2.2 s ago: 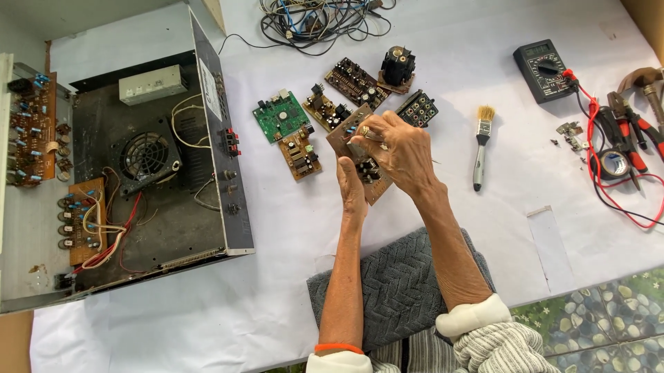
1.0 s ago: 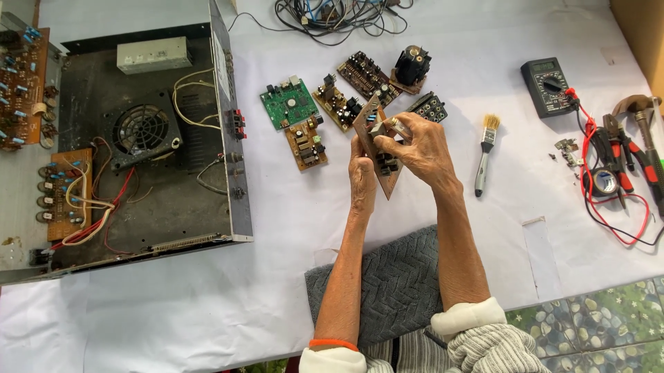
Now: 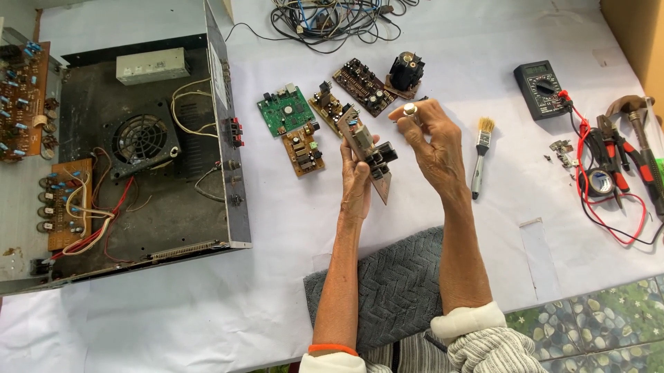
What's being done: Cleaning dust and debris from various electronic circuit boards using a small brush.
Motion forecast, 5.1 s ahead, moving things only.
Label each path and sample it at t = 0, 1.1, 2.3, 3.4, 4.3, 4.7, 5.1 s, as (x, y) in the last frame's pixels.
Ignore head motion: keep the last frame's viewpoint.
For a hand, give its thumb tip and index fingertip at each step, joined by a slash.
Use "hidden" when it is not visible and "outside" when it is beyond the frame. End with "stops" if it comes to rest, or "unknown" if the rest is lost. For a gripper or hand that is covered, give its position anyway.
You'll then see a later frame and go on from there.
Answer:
clear-handled tester screwdriver: (411, 116) (408, 125) (401, 128) (403, 136) (402, 138) (395, 142) (397, 146)
left hand: (362, 166)/(352, 130) (330, 163)/(355, 134) (316, 162)/(343, 138) (324, 162)/(349, 139) (327, 170)/(348, 147) (317, 167)/(338, 143) (315, 166)/(340, 143)
right hand: (399, 121)/(392, 119) (432, 110)/(419, 104) (412, 116)/(405, 112) (408, 121)/(402, 112) (399, 124)/(404, 121) (393, 134)/(395, 131) (398, 138)/(393, 136)

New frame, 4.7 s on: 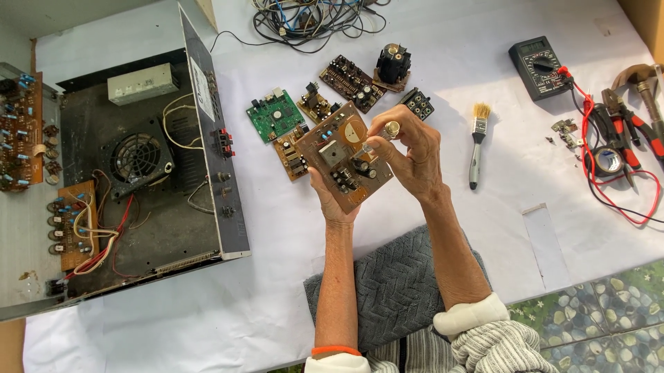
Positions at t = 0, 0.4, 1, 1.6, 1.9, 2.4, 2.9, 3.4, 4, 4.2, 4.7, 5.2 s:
clear-handled tester screwdriver: (372, 144) (372, 149) (367, 151) (364, 151) (360, 154) (355, 158) (363, 153) (363, 157) (357, 157) (350, 161) (368, 146) (396, 141)
left hand: (306, 171)/(326, 145) (304, 171)/(328, 145) (305, 164)/(330, 140) (308, 163)/(332, 139) (308, 163)/(332, 140) (307, 163)/(331, 140) (293, 168)/(314, 141) (292, 169)/(312, 143) (293, 168)/(314, 144) (295, 165)/(317, 144) (297, 163)/(316, 142) (295, 160)/(327, 130)
right hand: (369, 136)/(372, 133) (372, 141)/(368, 139) (365, 141)/(362, 139) (361, 136)/(363, 136) (353, 142)/(356, 141) (346, 146)/(348, 142) (357, 136)/(361, 136) (354, 143)/(359, 143) (344, 145)/(354, 143) (337, 154)/(345, 149) (356, 131)/(363, 128) (404, 116)/(401, 111)

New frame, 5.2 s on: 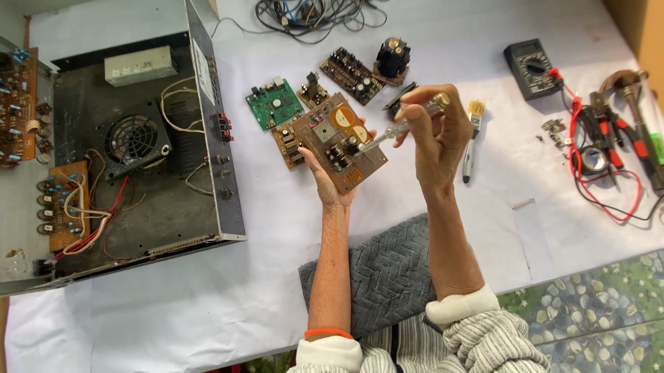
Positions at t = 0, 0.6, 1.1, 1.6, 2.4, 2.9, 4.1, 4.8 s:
large brown circuit board with two cream half-circles: (339, 143) (337, 134) (350, 137) (358, 133) (355, 131) (359, 135) stops
clear-handled tester screwdriver: (399, 126) (394, 150) (399, 153) (404, 154) (403, 151) (420, 113) (420, 117) (398, 117)
left hand: (296, 146)/(330, 117) (296, 133)/(320, 110) (307, 135)/(331, 121) (329, 136)/(320, 127) (331, 140)/(329, 124) (335, 141)/(334, 125) (343, 140)/(335, 128) (346, 139)/(334, 128)
right hand: (409, 101)/(406, 96) (391, 115)/(384, 120) (376, 131)/(376, 135) (383, 128)/(385, 131) (390, 121)/(391, 125) (453, 105)/(437, 108) (450, 106)/(435, 112) (432, 109)/(418, 111)

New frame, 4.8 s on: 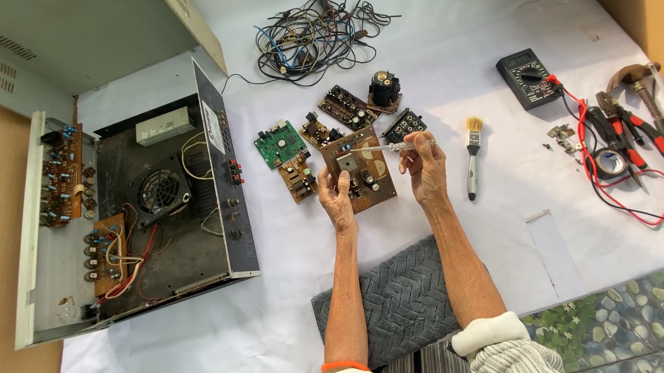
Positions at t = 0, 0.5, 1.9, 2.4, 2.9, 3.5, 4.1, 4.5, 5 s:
clear-handled tester screwdriver: (392, 147) (390, 148) (403, 139) (396, 132) (403, 143) (390, 141) (404, 142) (408, 142) (410, 140)
right hand: (422, 137)/(410, 139) (413, 141)/(405, 142) (428, 130)/(418, 133) (422, 122)/(411, 125) (427, 135)/(417, 138) (417, 129)/(404, 134) (430, 134)/(419, 136) (434, 131)/(422, 135) (433, 129)/(421, 135)

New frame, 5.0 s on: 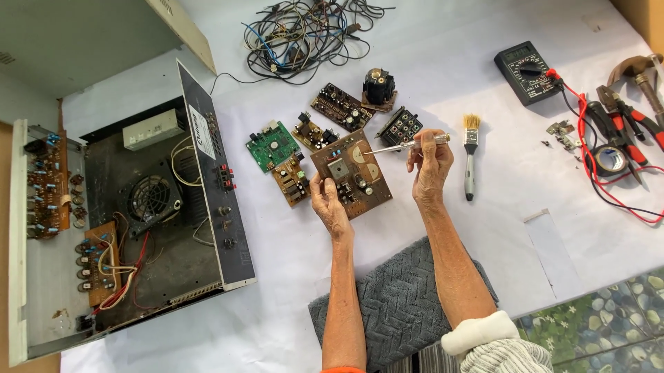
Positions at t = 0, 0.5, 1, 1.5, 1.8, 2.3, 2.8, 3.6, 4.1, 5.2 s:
large brown circuit board with two cream half-circles: (351, 174) (350, 175) (349, 175) (349, 175) (349, 175) (349, 175) (349, 175) (352, 171) (349, 167) (337, 176)
clear-handled tester screwdriver: (407, 145) (403, 147) (402, 147) (399, 150) (398, 151) (396, 152) (397, 152) (403, 146) (380, 144) (375, 147)
left hand: (330, 179)/(329, 169) (329, 180)/(328, 171) (330, 180)/(329, 171) (331, 179)/(328, 170) (331, 180)/(328, 170) (330, 179)/(327, 170) (331, 179)/(327, 169) (328, 179)/(325, 165) (319, 181)/(319, 166) (302, 189)/(318, 171)
right hand: (430, 133)/(418, 139) (423, 135)/(412, 141) (419, 136)/(410, 142) (412, 138)/(404, 144) (409, 142)/(402, 146) (407, 144)/(400, 146) (407, 143)/(401, 146) (421, 137)/(412, 140) (399, 143)/(390, 141) (395, 142)/(384, 140)

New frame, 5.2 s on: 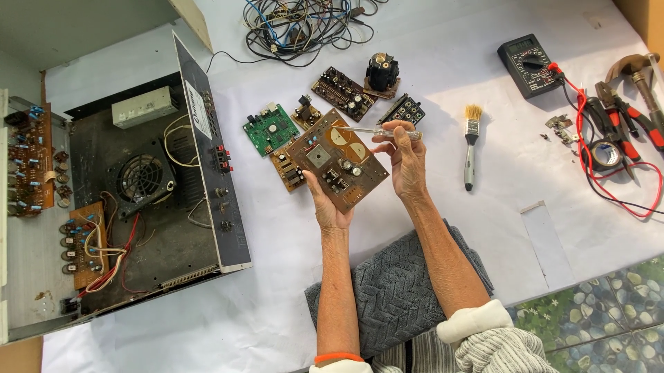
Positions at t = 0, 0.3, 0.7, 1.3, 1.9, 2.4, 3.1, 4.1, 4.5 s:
clear-handled tester screwdriver: (379, 132) (382, 133) (381, 134) (381, 133) (382, 132) (385, 134) (396, 138) stops
left hand: (302, 173)/(318, 155) (298, 174)/(318, 148) (290, 183)/(328, 138) (287, 185)/(320, 136) (287, 182)/(317, 137) (290, 177)/(315, 141) (288, 178)/(314, 142) stops
right hand: (400, 127)/(388, 125) (406, 128)/(392, 128) (405, 127)/(392, 128) (403, 127)/(390, 128) (405, 125)/(392, 127) (406, 124)/(393, 129) (417, 123)/(402, 132) (410, 126)/(397, 135) (410, 125)/(397, 135)

